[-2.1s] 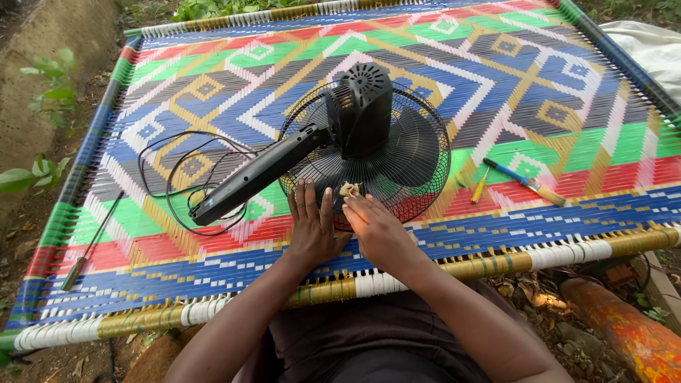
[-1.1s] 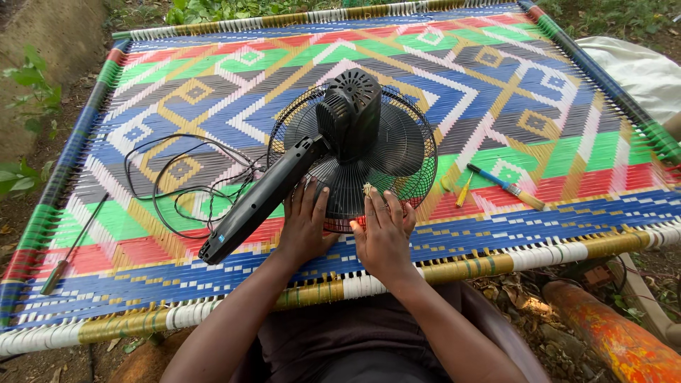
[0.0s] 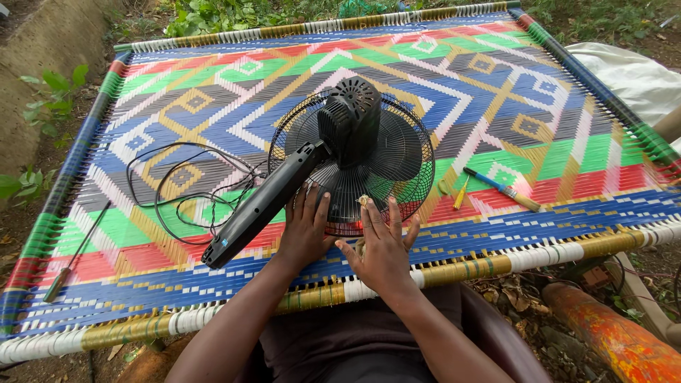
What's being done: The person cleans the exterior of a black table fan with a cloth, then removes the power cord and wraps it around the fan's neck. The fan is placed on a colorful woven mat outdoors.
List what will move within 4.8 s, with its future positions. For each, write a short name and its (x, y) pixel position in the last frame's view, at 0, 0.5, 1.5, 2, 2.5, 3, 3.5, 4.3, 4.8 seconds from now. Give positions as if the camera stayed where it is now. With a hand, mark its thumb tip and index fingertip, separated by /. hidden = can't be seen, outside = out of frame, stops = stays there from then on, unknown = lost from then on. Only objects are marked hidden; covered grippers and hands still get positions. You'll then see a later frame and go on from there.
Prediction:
frayed beige cloth: (364, 201) (366, 252) (367, 255) (351, 199) (363, 264) (351, 235) (338, 205) (337, 180) (328, 197)
left hand: (339, 239)/(327, 194) (340, 238)/(326, 193) (339, 238)/(327, 194) (340, 239)/(327, 196) (342, 237)/(328, 196) (337, 226)/(324, 192) (340, 237)/(319, 192) (336, 227)/(318, 188) (328, 222)/(313, 192)
right hand: (340, 243)/(367, 207) (331, 198)/(357, 174) (325, 200)/(353, 176) (318, 249)/(347, 203) (318, 212)/(348, 181) (313, 230)/(340, 187) (309, 265)/(334, 212) (313, 212)/(326, 182) (318, 236)/(321, 206)

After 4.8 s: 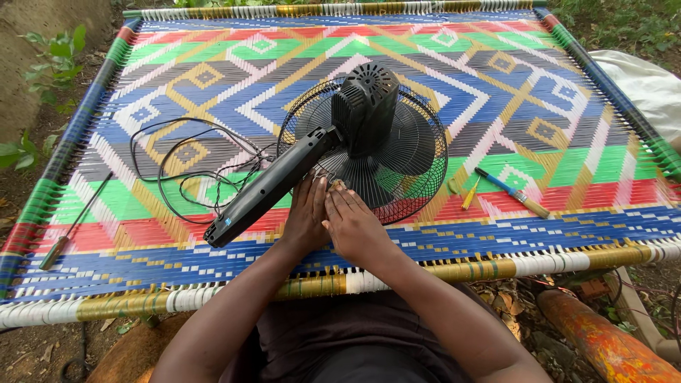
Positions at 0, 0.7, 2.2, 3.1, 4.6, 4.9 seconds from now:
black table fan: (345, 140) (348, 140) (358, 137) stops
frayed beige cloth: (337, 185) (364, 235) (368, 180) (381, 215) (335, 202) (338, 218)
left hand: (334, 211)/(323, 179) (347, 225)/(336, 187) (343, 230)/(341, 200) (347, 248)/(338, 198) (345, 250)/(345, 208) (344, 257)/(347, 210)
right hand: (325, 223)/(329, 194) (335, 193)/(347, 167) (374, 192)/(368, 185) (349, 148)/(337, 142) (344, 217)/(335, 210) (346, 236)/(339, 227)

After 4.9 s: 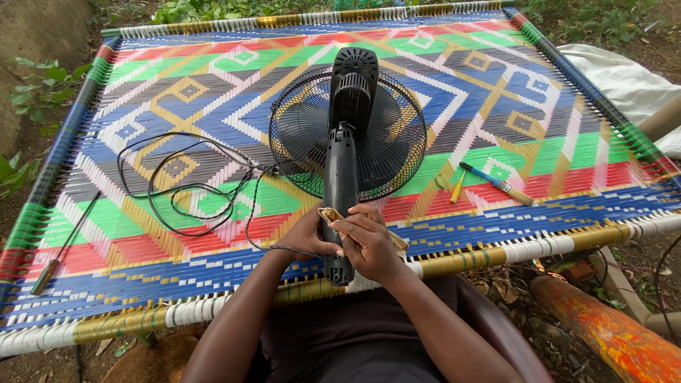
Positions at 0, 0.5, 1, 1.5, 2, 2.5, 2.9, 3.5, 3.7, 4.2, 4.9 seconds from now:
frayed beige cloth: (332, 216) (342, 234) (340, 234) (342, 234) (339, 237) (340, 234) (340, 236) (339, 237) stops
left hand: (341, 254)/(340, 209) (340, 228)/(326, 213) (341, 230)/(325, 202) (342, 231)/(327, 203) (327, 229)/(319, 235) (331, 277)/(334, 248) (333, 279)/(336, 245) (334, 279)/(332, 237) (335, 277)/(332, 239) (339, 277)/(335, 234) (329, 279)/(332, 269)
right hand: (341, 233)/(334, 225) (345, 252)/(341, 243) (342, 255)/(336, 233) (340, 247)/(338, 238) (342, 255)/(336, 243) (339, 276)/(337, 245) (340, 275)/(340, 246) (339, 276)/(337, 247) stops

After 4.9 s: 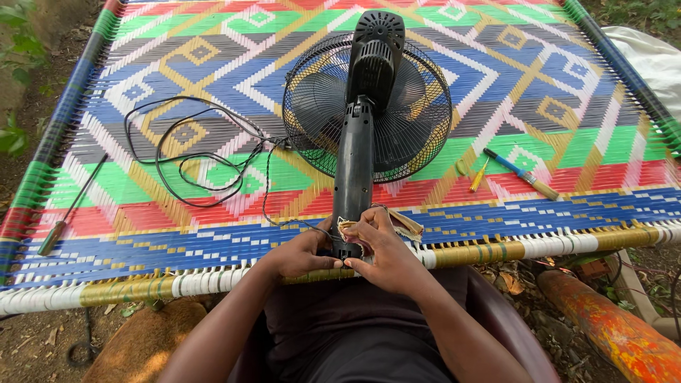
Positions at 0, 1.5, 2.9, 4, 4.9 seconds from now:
frayed beige cloth: (349, 227) (404, 222) (404, 222) (429, 226) (355, 259)
black power cord: (199, 151) (211, 154) (207, 156) (212, 154) (212, 153)
left hand: (338, 266)/(341, 255) (344, 209)/(345, 226) (330, 228)/(333, 236) (350, 248)/(349, 241) (340, 257)/(355, 240)
right hand: (348, 265)/(345, 236) (340, 239)/(335, 234) (328, 247)/(329, 234) (471, 232)/(467, 215) (371, 274)/(362, 243)

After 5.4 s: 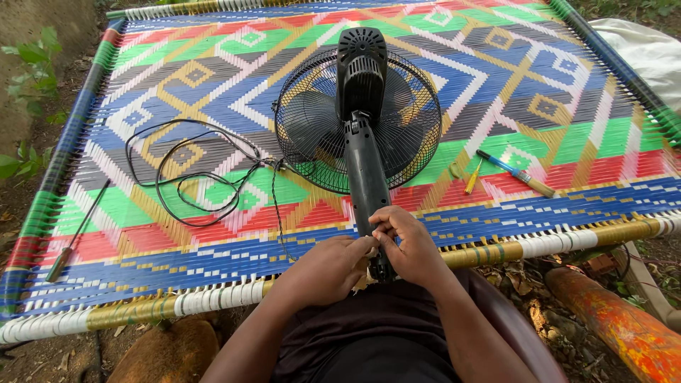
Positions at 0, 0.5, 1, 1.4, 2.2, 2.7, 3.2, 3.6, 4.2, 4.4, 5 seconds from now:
frayed beige cloth: (364, 271) (360, 277) (365, 276) (364, 280) (312, 274) (271, 260) (339, 290) (306, 294) (234, 268) (207, 248) (281, 256)
black power cord: (200, 172) (197, 180) (202, 177) (198, 179) (202, 175) (198, 177) (197, 182) (201, 183) (194, 189) (192, 192) (178, 207)
left hand: (360, 275)/(369, 252) (364, 265)/(364, 245) (357, 278)/(372, 248) (358, 267)/(365, 256) (302, 266)/(312, 255) (255, 252)/(263, 237) (337, 302)/(332, 288) (298, 296)/(306, 279) (239, 264)/(236, 245) (202, 242)/(204, 225) (270, 260)/(273, 248)
right hand: (374, 234)/(373, 221) (370, 233)/(369, 223) (372, 232)/(370, 227) (369, 237)/(366, 231) (349, 266)/(358, 261) (351, 263)/(357, 260) (349, 286)/(340, 269) (356, 291)/(381, 285) (381, 255)/(405, 257) (397, 229)/(413, 236) (389, 263)/(406, 227)

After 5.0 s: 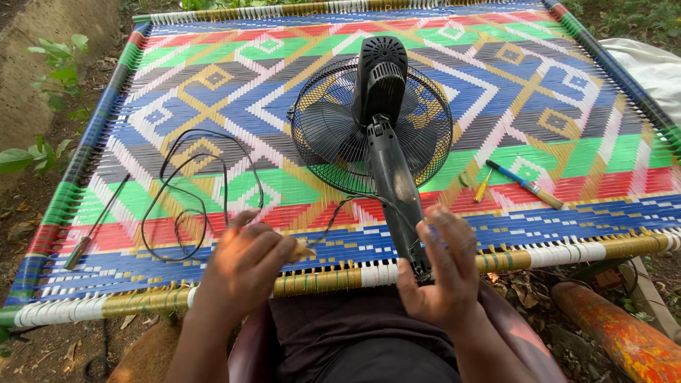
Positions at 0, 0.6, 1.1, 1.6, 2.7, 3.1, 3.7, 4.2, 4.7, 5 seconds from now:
frayed beige cloth: (300, 251) (358, 274) (307, 273) (264, 182) (300, 148) (297, 139) (341, 155) (311, 175) (295, 176) (259, 176)
black power cord: (204, 198) (223, 215) (217, 212) (227, 193) (213, 171) (209, 169) (206, 185) (198, 190) (199, 189) (204, 192)
left hand: (289, 254)/(292, 243) (345, 279)/(352, 260) (296, 273)/(304, 258) (260, 179)/(265, 168) (295, 150)/(298, 149) (294, 138)/(301, 137) (337, 160)/(339, 145) (309, 178)/(307, 168) (277, 165)/(292, 159) (205, 178)/(219, 167)
right hand: (405, 262)/(424, 227) (378, 278)/(385, 268) (430, 264)/(451, 264) (445, 153)/(463, 160) (430, 111)/(451, 113) (431, 112)/(440, 85) (368, 157)/(388, 145) (416, 145)/(437, 145) (410, 159)/(420, 166) (426, 152)/(434, 159)

